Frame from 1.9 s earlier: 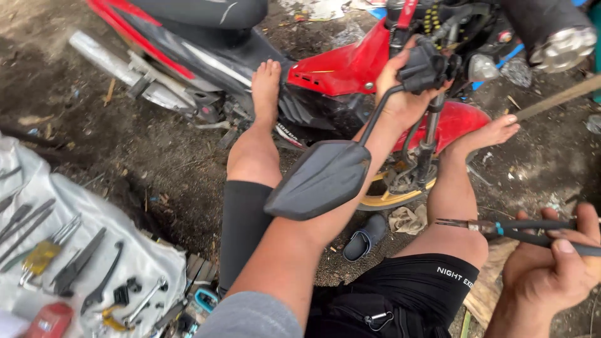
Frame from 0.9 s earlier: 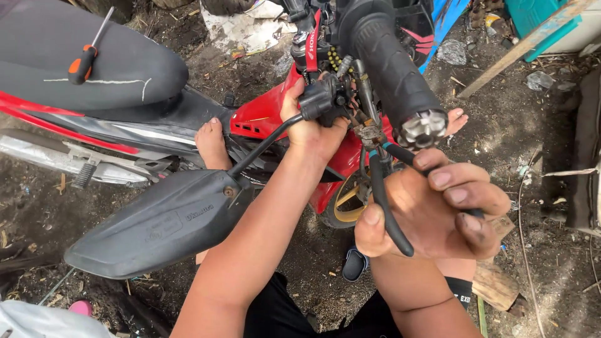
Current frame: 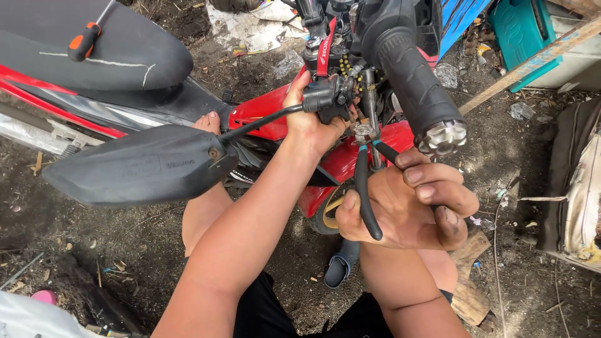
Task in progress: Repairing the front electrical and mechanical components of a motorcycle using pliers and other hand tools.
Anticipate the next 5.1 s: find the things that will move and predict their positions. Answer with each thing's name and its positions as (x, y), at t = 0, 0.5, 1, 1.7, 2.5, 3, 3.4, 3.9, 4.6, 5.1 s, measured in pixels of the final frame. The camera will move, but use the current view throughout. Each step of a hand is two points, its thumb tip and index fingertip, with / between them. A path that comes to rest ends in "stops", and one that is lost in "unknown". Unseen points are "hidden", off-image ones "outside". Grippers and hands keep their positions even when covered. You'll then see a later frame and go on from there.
black-and-teal needle-nose pliers: (365, 139) (349, 158) (345, 139) (347, 140) (373, 172) (355, 131) (353, 127) (352, 126) (345, 124) (341, 125)
black side mirror with brake cylinder mount: (210, 154) (199, 131) (226, 131) (228, 138) (224, 121) (232, 132) (237, 135) (235, 142) (227, 143) (223, 145)
left hand: (304, 74)/(331, 76) (305, 70)/(331, 69) (309, 65)/(338, 70) (310, 67)/(339, 70) (311, 63)/(341, 71) (313, 63)/(343, 70) (314, 64)/(340, 70) stops
right hand: (359, 199)/(448, 224) (338, 217)/(418, 242) (349, 196)/(422, 212) (352, 201)/(426, 215) (383, 229)/(467, 232) (354, 186)/(425, 203) (349, 180)/(412, 194) (348, 179)/(411, 195) (330, 170)/(384, 188) (318, 173)/(371, 200)

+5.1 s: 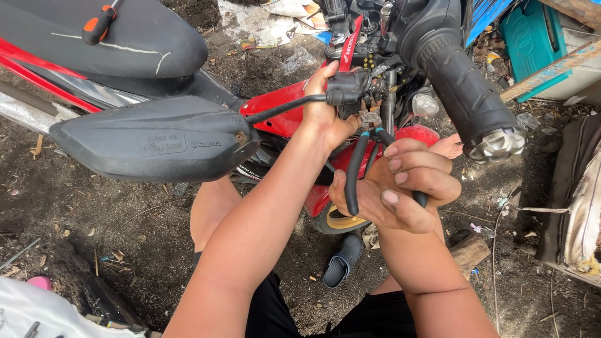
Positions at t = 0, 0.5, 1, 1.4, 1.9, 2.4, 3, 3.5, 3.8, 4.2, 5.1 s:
black-and-teal needle-nose pliers: (370, 125) (370, 126) (371, 124) (374, 124) (391, 124) (378, 128) (381, 128) (381, 129) (375, 130) stops
black side mirror with brake cylinder mount: (235, 136) (235, 139) (236, 138) (239, 138) (259, 146) (255, 149) (256, 158) (260, 160) (252, 157) (257, 159) (268, 157)
right hand: (341, 172)/(397, 203) (343, 169)/(397, 197) (345, 165)/(397, 194) (354, 164)/(409, 189) (400, 166)/(453, 176) (360, 167)/(420, 195) (362, 172)/(418, 201) (359, 171)/(417, 200) (347, 170)/(397, 201) (346, 173)/(404, 207) (359, 168)/(416, 199)

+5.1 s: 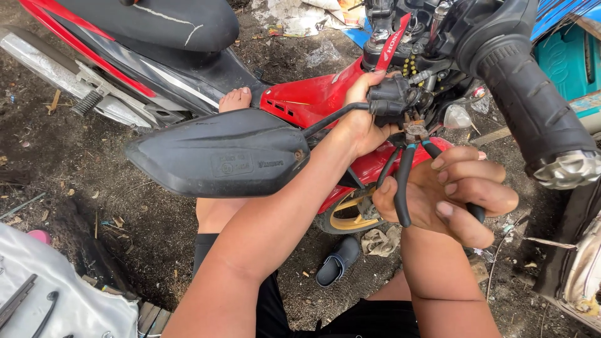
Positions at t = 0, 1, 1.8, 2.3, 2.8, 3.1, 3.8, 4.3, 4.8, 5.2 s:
black-and-teal needle-nose pliers: (416, 137) (455, 168) (453, 178) (448, 176) (445, 177) (433, 169) (451, 184) (454, 183) (470, 170) (457, 170)
black side mirror with brake cylinder mount: (291, 152) (319, 197) (342, 223) (336, 219) (334, 216) (338, 220) (336, 220) (354, 227) (359, 226) (350, 228)
left hand: (378, 72)/(400, 74) (389, 94)/(408, 71) (415, 98)/(418, 93) (403, 95)/(416, 95) (402, 95)/(415, 96) (408, 93)/(412, 113) (407, 96)/(426, 108) (416, 97)/(436, 104) (406, 100)/(414, 105) (416, 93)/(402, 99)
right hand: (392, 175)/(449, 215) (431, 214)/(504, 200) (453, 219)/(478, 184) (426, 230)/(458, 196) (467, 193)/(455, 190) (433, 196)/(421, 175) (468, 240)/(446, 213) (452, 230)/(441, 212) (471, 218)/(457, 203) (454, 229)/(448, 210)

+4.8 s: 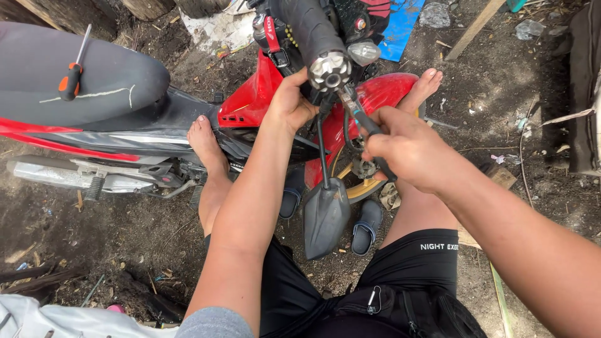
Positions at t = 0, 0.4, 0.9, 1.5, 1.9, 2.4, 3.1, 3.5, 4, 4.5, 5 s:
black-and-teal needle-nose pliers: (354, 107) (344, 112) (359, 145) (376, 145) (357, 131) (360, 124) (338, 113) (337, 117) (336, 119) (343, 125) (339, 122)
black side mirror with brake cylinder mount: (327, 193) (319, 199) (332, 180) (339, 207) stops
left hand: (308, 69)/(319, 70) (310, 60)/(308, 69) (312, 67)/(303, 71) (327, 64)/(343, 70) (331, 67)/(339, 75) (333, 66)/(342, 72) (331, 64)/(339, 71) (332, 66)/(340, 71) stops
right hand: (370, 146)/(363, 138) (365, 161)/(357, 147) (390, 177)/(371, 166) (410, 181)/(397, 171) (392, 165)/(377, 161) (393, 149)/(378, 148) (362, 127)/(361, 135) (359, 132)/(357, 135) (357, 136)/(355, 142) (366, 148)/(360, 147) (361, 145)/(359, 149)

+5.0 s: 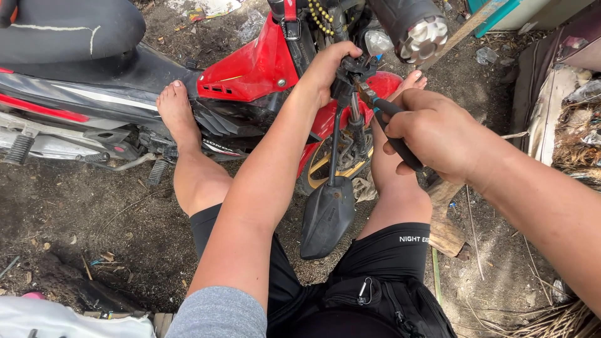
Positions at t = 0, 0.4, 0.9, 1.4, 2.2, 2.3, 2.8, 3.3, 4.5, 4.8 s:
black side mirror with brake cylinder mount: (332, 190) (330, 189) (332, 189) (331, 189) (330, 188) (332, 188) (326, 186) (325, 187) stops
right hand: (392, 126)/(385, 131) (389, 123)/(382, 127) (389, 127)/(379, 129) (396, 117)/(388, 124) (395, 108)/(394, 112) (400, 109)/(396, 107) (389, 120)/(379, 117) (391, 112)/(393, 110) (389, 109)/(386, 123) (378, 120)/(378, 132)

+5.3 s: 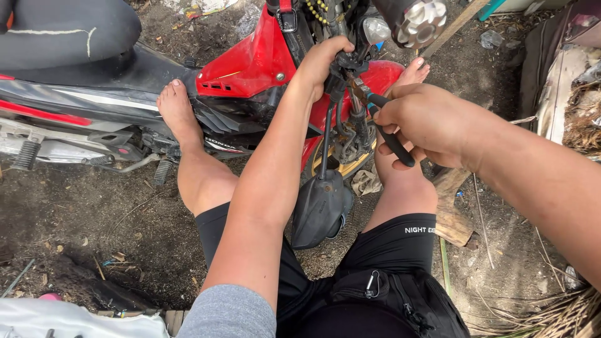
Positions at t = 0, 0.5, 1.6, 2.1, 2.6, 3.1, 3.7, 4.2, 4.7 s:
black-and-teal needle-nose pliers: (367, 98) (362, 97) (358, 101) (362, 95) (362, 92) (360, 92) (375, 102) (431, 127) (427, 131)
right hand: (378, 116)/(383, 126) (377, 119)/(374, 124) (373, 130)/(369, 134) (380, 113)/(373, 120) (378, 107)/(376, 118) (373, 111)/(370, 121) (407, 125)/(402, 147) (431, 166)/(427, 145) (441, 170)/(425, 161)

